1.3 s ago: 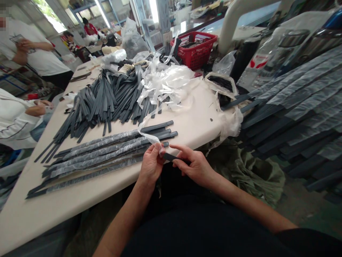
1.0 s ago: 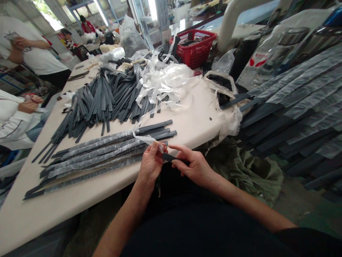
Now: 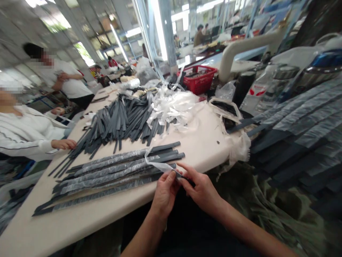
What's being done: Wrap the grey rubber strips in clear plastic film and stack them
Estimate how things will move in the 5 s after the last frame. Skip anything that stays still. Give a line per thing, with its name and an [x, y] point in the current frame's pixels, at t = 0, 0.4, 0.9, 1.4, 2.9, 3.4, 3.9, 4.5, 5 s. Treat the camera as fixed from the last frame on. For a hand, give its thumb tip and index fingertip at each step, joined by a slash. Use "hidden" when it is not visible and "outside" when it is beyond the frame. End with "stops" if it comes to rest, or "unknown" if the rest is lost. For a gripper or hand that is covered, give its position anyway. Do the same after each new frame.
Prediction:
grey rubber strip: [181, 177] [175, 185] [155, 202] [176, 212] [160, 204] [165, 208] [168, 208] [166, 207] [172, 212]
clear plastic sleeve: [152, 163] [139, 159] [122, 166] [118, 179] [133, 170] [127, 173] [131, 174] [130, 180] [142, 188]
left hand: [174, 171]/[177, 171] [155, 171]/[158, 169] [138, 187]/[144, 182] [150, 198]/[156, 194] [153, 202]/[158, 196] [156, 203]/[160, 198] [165, 209]/[169, 203] [163, 206]/[166, 201] [174, 218]/[181, 214]
right hand: [181, 179]/[176, 162] [183, 186]/[177, 169] [163, 201]/[156, 183] [180, 218]/[193, 228] [160, 214]/[165, 220] [167, 214]/[170, 221] [172, 215]/[176, 221] [177, 215]/[181, 224] [200, 228]/[203, 233]

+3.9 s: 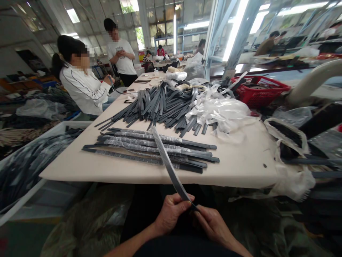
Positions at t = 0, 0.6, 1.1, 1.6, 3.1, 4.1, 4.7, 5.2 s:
grey rubber strip: [189, 202] [187, 200] [190, 208] [191, 211] [191, 197] [203, 229] [172, 199] [178, 204]
clear plastic sleeve: [165, 156] [162, 160] [170, 172] [174, 184] [180, 177] [208, 221] [170, 191] [176, 200]
left hand: [190, 201]/[192, 198] [188, 197]/[190, 195] [198, 213]/[201, 214] [210, 233]/[210, 227] [184, 177]/[190, 171] [193, 205]/[198, 204] [156, 156]/[158, 153] [165, 171]/[167, 170]
right hand: [193, 210]/[191, 218] [197, 213]/[195, 223] [217, 238]/[214, 245] [221, 246]/[215, 248] [217, 229]/[213, 236] [198, 160]/[186, 167] [171, 205]/[166, 209] [171, 188]/[167, 193]

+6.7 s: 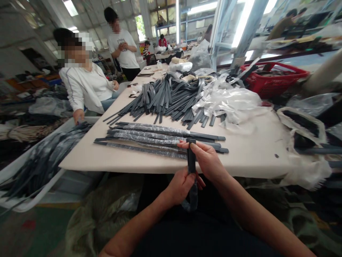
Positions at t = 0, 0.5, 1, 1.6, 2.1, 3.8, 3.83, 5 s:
grey rubber strip: [191, 205] [177, 168] [161, 130] [165, 131] stops
clear plastic sleeve: [191, 205] [172, 168] [158, 129] [164, 131] stops
grey rubber strip: hidden hidden hidden [186, 107] [198, 111] [294, 179] [290, 179] [213, 160]
clear plastic sleeve: hidden hidden hidden hidden hidden [193, 104] [192, 105] [190, 141]
left hand: [196, 171]/[203, 183] [126, 134]/[134, 136] [110, 117]/[108, 121] [177, 120]/[173, 120] [178, 126]/[176, 125] [187, 106]/[183, 110] [186, 107]/[182, 111] [180, 156]/[181, 153]
right hand: [190, 143]/[181, 145] [247, 129]/[249, 128] [223, 133]/[221, 129] [235, 145]/[229, 145] [231, 144]/[226, 135] [288, 169]/[286, 174] [282, 166]/[278, 171] [194, 143]/[190, 146]

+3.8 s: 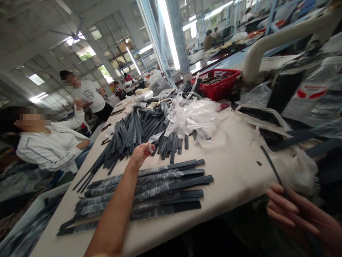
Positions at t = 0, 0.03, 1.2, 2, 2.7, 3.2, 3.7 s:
grey rubber strip: [289, 200] [284, 204] [194, 214] [197, 233] [197, 236] [202, 230] [201, 245]
clear plastic sleeve: [157, 136] [156, 138] [165, 188] [159, 200] [150, 190] [163, 184] [136, 191]
left hand: [151, 142]/[151, 146] [150, 145]/[150, 148] [160, 218]/[161, 210] [167, 234]/[168, 227] [155, 197]/[155, 201] [165, 198]/[166, 203] [150, 204]/[149, 204]
right hand: [276, 188]/[277, 194] [268, 187]/[268, 194] [165, 196]/[165, 199] [154, 200]/[151, 203] [194, 241]/[194, 248] [199, 232]/[191, 233] [202, 251]/[201, 254]

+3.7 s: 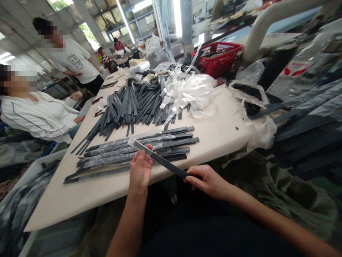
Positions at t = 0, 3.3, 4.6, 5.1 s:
grey rubber strip: [184, 175] [186, 187] [188, 184] [187, 178]
clear plastic sleeve: [136, 142] [159, 157] [165, 175] [173, 169]
left hand: [148, 151]/[147, 153] [178, 176]/[183, 176] [204, 195]/[205, 193] [198, 177]/[197, 167]
right hand: [185, 179]/[184, 182] [195, 193]/[197, 202] [214, 204]/[208, 195] [237, 198]/[226, 196]

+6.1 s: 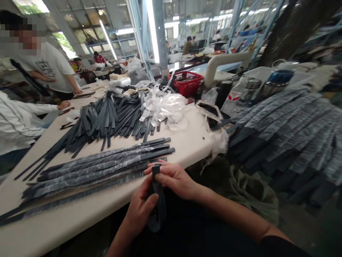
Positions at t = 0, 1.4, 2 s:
grey rubber strip: [156, 223] [106, 161] [118, 159]
clear plastic sleeve: [156, 223] [106, 161] [118, 159]
left hand: [159, 190]/[162, 176] [39, 170]/[21, 184] [94, 159]/[94, 159]
right hand: [157, 173]/[149, 179] [158, 142]/[158, 143] [146, 167]/[140, 158]

